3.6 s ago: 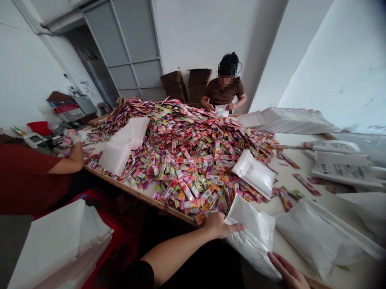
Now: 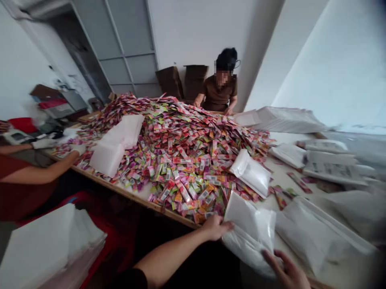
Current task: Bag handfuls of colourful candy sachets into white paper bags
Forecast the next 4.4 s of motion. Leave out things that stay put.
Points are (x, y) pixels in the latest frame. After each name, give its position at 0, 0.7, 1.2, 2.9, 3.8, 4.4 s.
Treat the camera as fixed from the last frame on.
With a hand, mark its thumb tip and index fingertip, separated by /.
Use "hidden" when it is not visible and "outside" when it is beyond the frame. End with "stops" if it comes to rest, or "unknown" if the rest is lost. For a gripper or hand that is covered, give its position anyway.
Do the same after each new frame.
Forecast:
filled white paper bag: (250, 233) (246, 229) (307, 183) (319, 202) stops
handful of pink and red candy sachets: hidden hidden hidden hidden (195, 203) (175, 173)
left hand: (234, 224)/(228, 230) (230, 228)/(231, 226) (214, 237)/(207, 240) unknown
right hand: (265, 252)/(266, 256) (265, 249)/(269, 251) (297, 202)/(317, 199) (216, 201)/(212, 201) (207, 188)/(212, 186) (219, 189)/(220, 187)

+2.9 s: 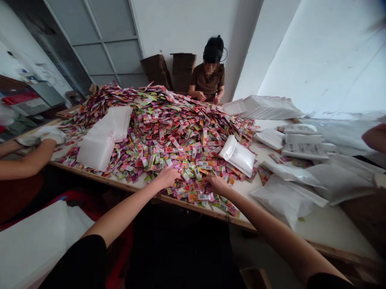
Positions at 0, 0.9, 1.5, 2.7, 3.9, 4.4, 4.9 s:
handful of pink and red candy sachets: hidden (189, 187) (168, 162) (175, 178) (187, 165) (190, 167) (205, 179)
handful of colourful candy sachets: hidden hidden (215, 168) (210, 165) (229, 162) (224, 171) (226, 181)
right hand: (208, 184)/(204, 184) (200, 173)/(204, 171) (210, 173)/(212, 171) (214, 171)/(209, 168) (219, 167)/(224, 166) (216, 175)/(220, 173) (216, 189)/(217, 183)

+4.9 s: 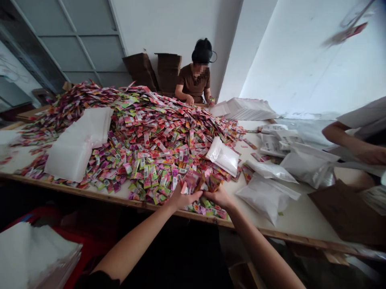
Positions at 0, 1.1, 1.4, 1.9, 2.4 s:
handful of pink and red candy sachets: (191, 183) (164, 174) (177, 188) (189, 216) (162, 197)
handful of colourful candy sachets: (211, 184) (191, 175) (201, 185) (215, 190) (202, 187)
left hand: (197, 192)/(197, 188) (170, 178)/(167, 169) (184, 194)/(182, 178) (192, 214)/(197, 193) (173, 198)/(170, 193)
right hand: (201, 193)/(202, 186) (183, 182)/(187, 178) (189, 193)/(192, 188) (205, 199)/(204, 189) (194, 192)/(201, 191)

